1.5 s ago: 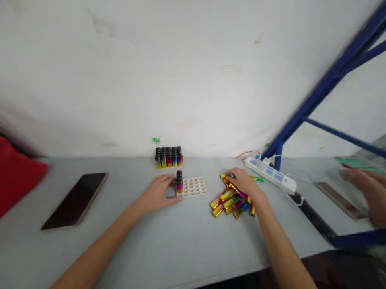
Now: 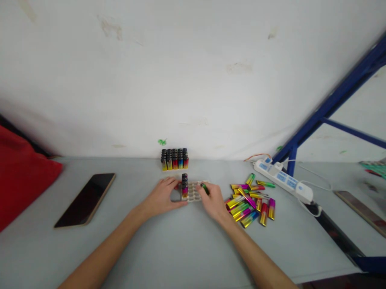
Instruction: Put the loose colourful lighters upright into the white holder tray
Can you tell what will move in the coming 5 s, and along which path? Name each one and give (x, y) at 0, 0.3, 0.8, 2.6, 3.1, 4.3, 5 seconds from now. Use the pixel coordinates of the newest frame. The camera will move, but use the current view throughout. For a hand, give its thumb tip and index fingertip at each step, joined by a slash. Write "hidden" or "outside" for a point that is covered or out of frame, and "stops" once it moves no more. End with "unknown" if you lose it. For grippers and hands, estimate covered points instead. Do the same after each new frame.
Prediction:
green and gold lighter: (205, 189) (204, 186) (191, 192) (180, 198) stops
green and gold lighter: (250, 180) (250, 180) (250, 180) hidden (203, 183) (191, 184) (189, 183)

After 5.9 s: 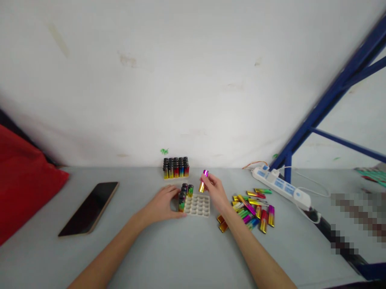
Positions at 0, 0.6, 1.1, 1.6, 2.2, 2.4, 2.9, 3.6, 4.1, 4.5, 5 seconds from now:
purple and gold lighter: (203, 181) (206, 188) (202, 185) (193, 192) (191, 193) (191, 193) (191, 193) (191, 193) (191, 193) (191, 193) hidden
magenta and gold lighter: (247, 205) (247, 205) (247, 205) (247, 205) (247, 205) (247, 205) (250, 202) (203, 183) (205, 193) (200, 195) (193, 196)
right hand: (202, 173)/(203, 181) (204, 176)/(204, 194) (201, 182)/(196, 187) (191, 192)/(192, 193) (206, 186)/(210, 192) (239, 188)/(239, 191) (242, 195)/(241, 193) (198, 180)/(199, 188) (195, 189)/(202, 201) (193, 193)/(197, 200) (189, 199)/(194, 199)

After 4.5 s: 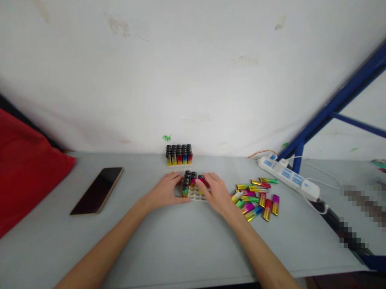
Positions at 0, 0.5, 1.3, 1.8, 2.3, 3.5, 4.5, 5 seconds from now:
magenta and gold lighter: (203, 182) (196, 183) (193, 183) (193, 183) (193, 183) hidden hidden hidden
green and gold lighter: (268, 181) (268, 181) (269, 180) (241, 168) (205, 181) (196, 185) (192, 186) (192, 186)
purple and gold lighter: (276, 205) (276, 205) (276, 205) (276, 205) (276, 205) (276, 205) (275, 202) (237, 170)
right hand: (195, 180)/(199, 187) (192, 186)/(197, 186) (270, 182)/(263, 178) (239, 164)/(240, 166) (204, 172)/(202, 189) (191, 185)/(191, 184) (273, 194)/(276, 191) (233, 161)/(231, 165)

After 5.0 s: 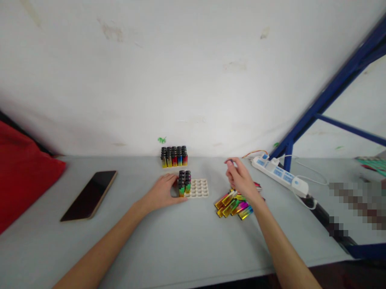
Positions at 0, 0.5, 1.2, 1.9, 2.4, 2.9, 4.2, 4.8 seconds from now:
purple and gold lighter: (231, 170) (200, 183) (198, 181) (192, 190) (183, 189) stops
red and gold lighter: (251, 182) (251, 182) (251, 182) (251, 182) (250, 181) (249, 181) (206, 179) (201, 177)
right hand: (227, 162)/(225, 165) (198, 172)/(202, 188) (194, 181)/(194, 183) (186, 193)/(188, 194) (231, 171)/(230, 176) (246, 182)/(247, 183) (199, 175)/(205, 185) (196, 173)/(201, 182)

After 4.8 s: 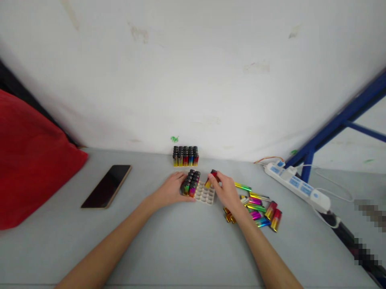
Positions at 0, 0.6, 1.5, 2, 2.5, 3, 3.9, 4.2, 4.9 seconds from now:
red and gold lighter: (212, 178) (203, 178) (203, 178) (203, 178) (203, 178) (203, 178) hidden hidden hidden
silver and gold lighter: (259, 197) (259, 197) (234, 172) (215, 179) (212, 187) (202, 184) (201, 181) stops
green and gold lighter: (242, 187) (242, 187) (242, 187) (242, 187) (242, 187) (242, 187) (242, 173) (219, 174) (214, 182)
right hand: (207, 174)/(210, 184) (215, 182)/(214, 174) (232, 160)/(230, 170) (207, 175)/(213, 188) (207, 177)/(213, 188) (199, 183)/(203, 183) (243, 170)/(242, 171) (224, 160)/(219, 168) (206, 179)/(211, 190)

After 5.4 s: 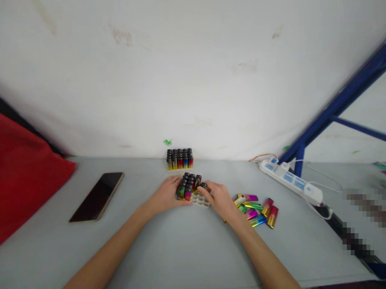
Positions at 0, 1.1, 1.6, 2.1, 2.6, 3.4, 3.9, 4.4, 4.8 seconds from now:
red and gold lighter: (272, 217) (272, 217) (272, 217) (272, 217) (270, 214) (220, 173) (217, 184) (214, 184) (212, 184)
right hand: (197, 187)/(202, 194) (235, 196)/(230, 191) (232, 199)/(228, 186) (293, 213)/(290, 209) (265, 202)/(266, 197) (212, 165)/(219, 181) (214, 172)/(216, 190) unknown

